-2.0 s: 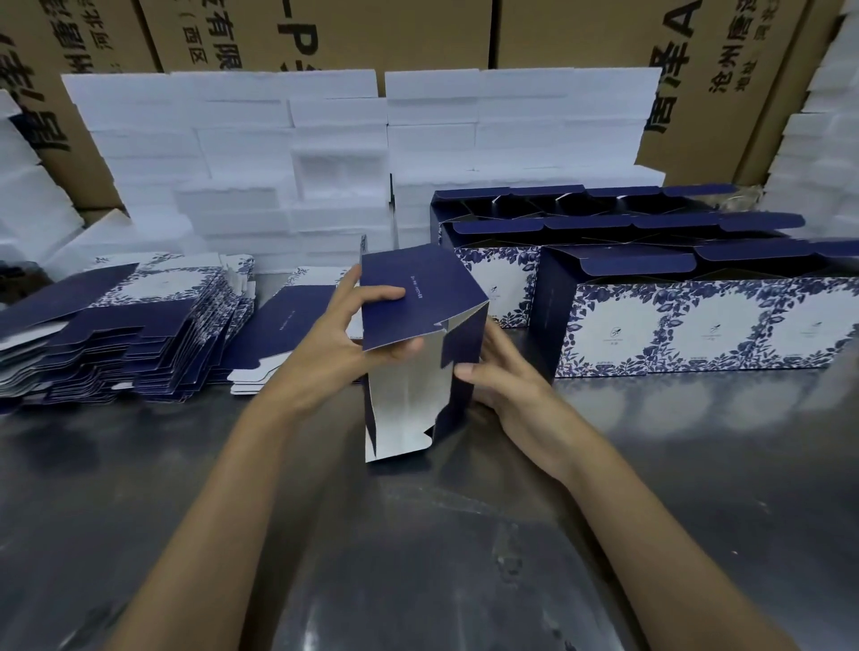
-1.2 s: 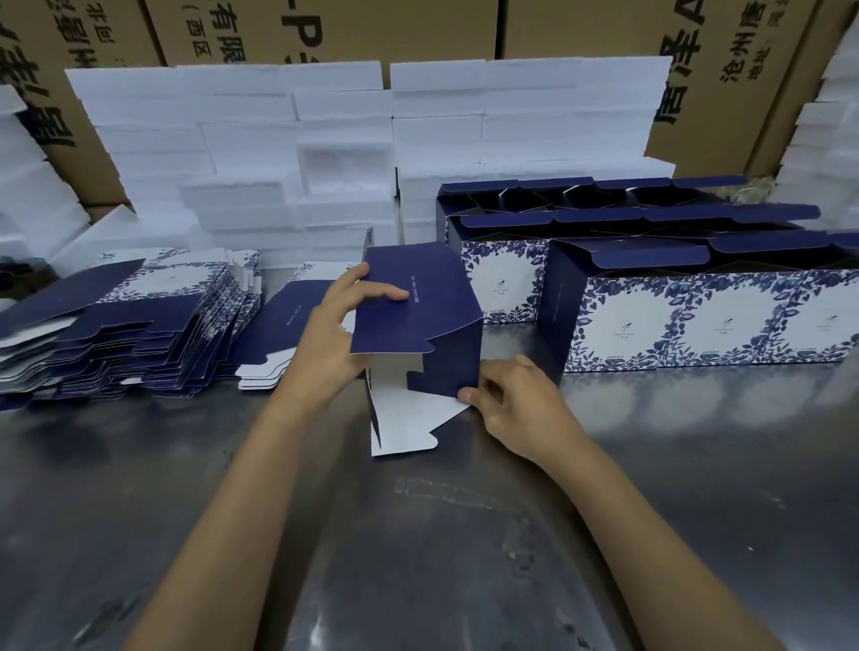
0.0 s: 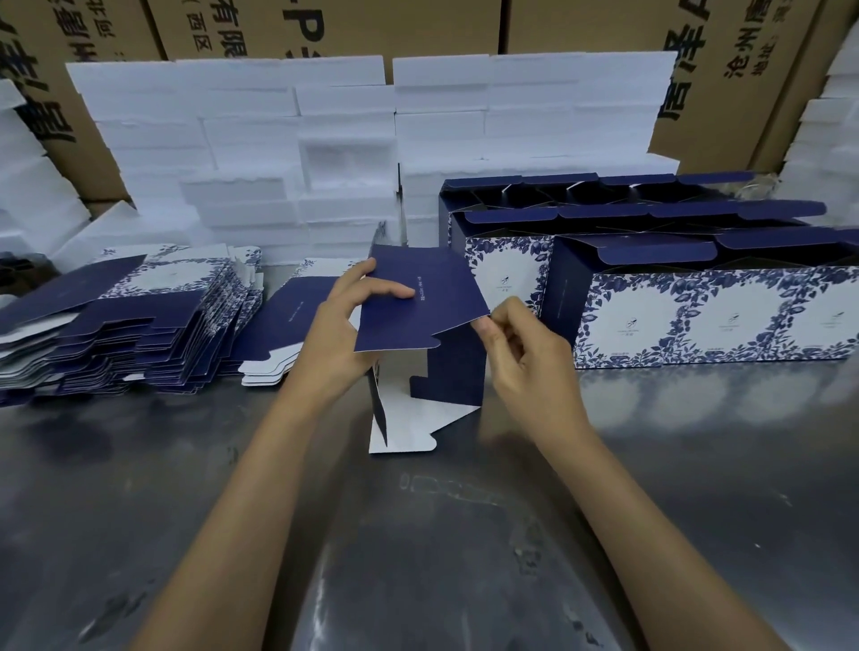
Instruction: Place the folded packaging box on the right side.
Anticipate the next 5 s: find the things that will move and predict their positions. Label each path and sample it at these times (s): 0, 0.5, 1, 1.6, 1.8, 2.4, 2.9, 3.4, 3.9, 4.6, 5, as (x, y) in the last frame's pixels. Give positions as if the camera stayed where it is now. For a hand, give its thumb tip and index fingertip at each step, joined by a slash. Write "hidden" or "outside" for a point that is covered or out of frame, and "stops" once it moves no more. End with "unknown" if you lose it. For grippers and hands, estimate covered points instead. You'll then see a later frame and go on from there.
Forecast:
navy and white floral packaging box: (424, 344) (431, 343) (435, 344) (439, 341) (440, 340) (415, 328) (443, 337) (430, 333) (428, 335) (447, 340) (451, 341)
left hand: (398, 343)/(412, 294) (437, 392)/(435, 291) (443, 342)/(436, 295) (433, 334)/(431, 316) (427, 335)/(415, 313) (362, 264)/(344, 233) (373, 310)/(390, 355) (437, 344)/(430, 299) (430, 342)/(426, 299) (443, 338)/(449, 305) (439, 336)/(452, 308)
right hand: (479, 318)/(496, 346) (455, 333)/(456, 300) (454, 334)/(456, 305) (455, 325)/(454, 305) (461, 324)/(459, 305) (458, 314)/(454, 293) (494, 328)/(472, 286) (444, 354)/(456, 290) (459, 382)/(458, 295) (465, 336)/(462, 307) (476, 334)/(468, 308)

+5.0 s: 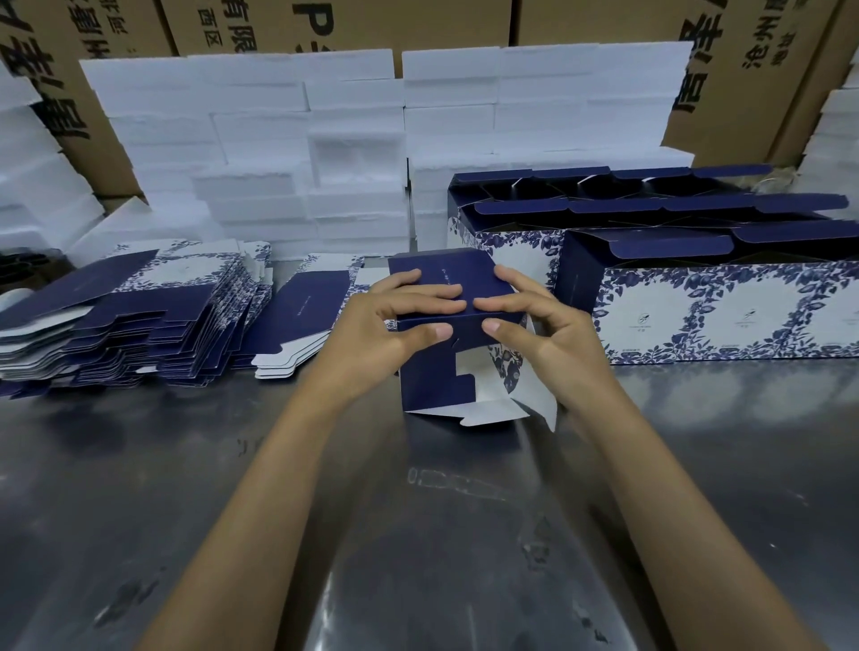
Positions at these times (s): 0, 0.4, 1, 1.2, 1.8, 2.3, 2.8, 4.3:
navy and white floral packaging box: (459, 336) (462, 333) (461, 320) (457, 320) (462, 318) stops
left hand: (447, 331)/(460, 302) (443, 322)/(468, 324) (474, 381)/(464, 335) (462, 372)/(457, 329) (450, 365)/(470, 276) (460, 351)/(436, 278) (452, 353)/(434, 285) (432, 280)/(408, 265)
right hand: (485, 329)/(477, 302) (517, 349)/(500, 276) (531, 356)/(495, 292) (535, 337)/(494, 298) (470, 355)/(492, 303) (474, 341)/(497, 310) (479, 331)/(501, 316) (537, 328)/(524, 305)

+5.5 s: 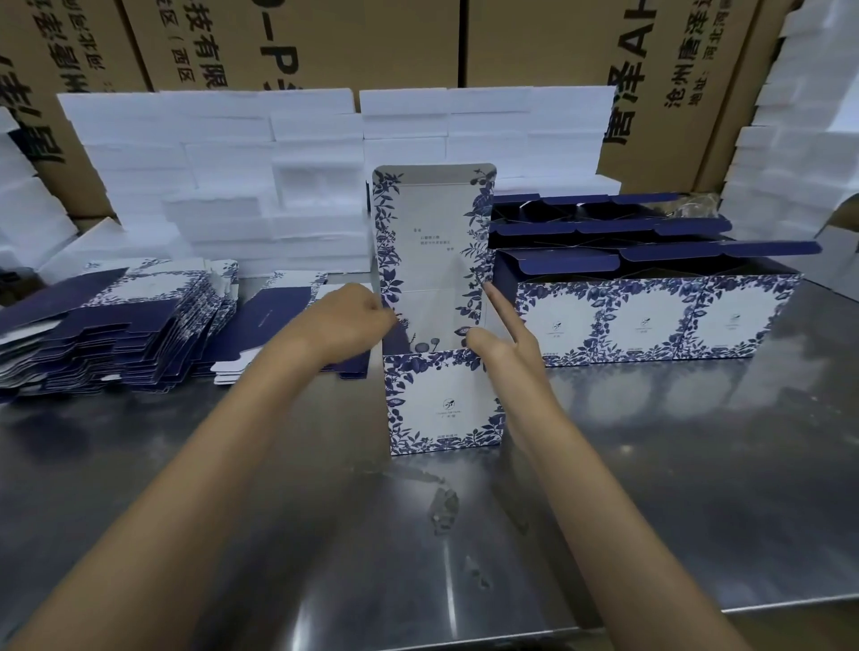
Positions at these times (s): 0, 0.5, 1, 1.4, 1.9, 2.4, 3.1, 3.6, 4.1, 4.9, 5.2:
navy and white floral packaging box: (440, 356) (432, 353) (433, 353) (439, 351) (441, 356) (441, 360) (445, 363) (458, 386) stops
left hand: (386, 315)/(365, 324) (376, 294)/(359, 304) (413, 295)/(409, 293) (420, 296)/(409, 294) (422, 299)/(411, 298) (426, 310)/(415, 305) (368, 290)/(386, 262) (415, 299)/(423, 298) (427, 287)/(430, 301) (410, 285)/(408, 309) (405, 275)/(407, 274)
right hand: (466, 341)/(478, 278) (456, 337)/(468, 276) (461, 314)/(463, 282) (480, 335)/(516, 335) (473, 314)/(522, 327) (478, 300)/(509, 321) (514, 275)/(483, 258) (464, 304)/(456, 282) (446, 297)/(444, 307) (473, 288)/(487, 311) (469, 280)/(479, 279)

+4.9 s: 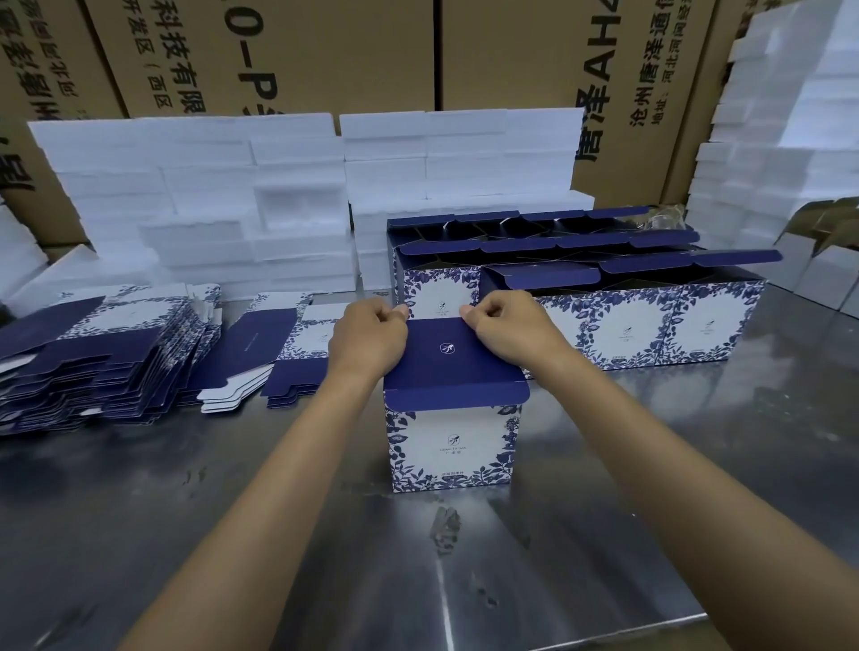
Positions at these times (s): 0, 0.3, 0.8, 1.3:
navy and white floral packaging box: (454, 404) (453, 404) (452, 405) (443, 373)
left hand: (401, 304)/(399, 328) (396, 295)/(398, 294) (439, 383)/(442, 358) (438, 354)/(438, 340)
right hand: (462, 305)/(476, 327) (459, 298)/(468, 296) (453, 378)/(454, 366) (448, 360)/(444, 341)

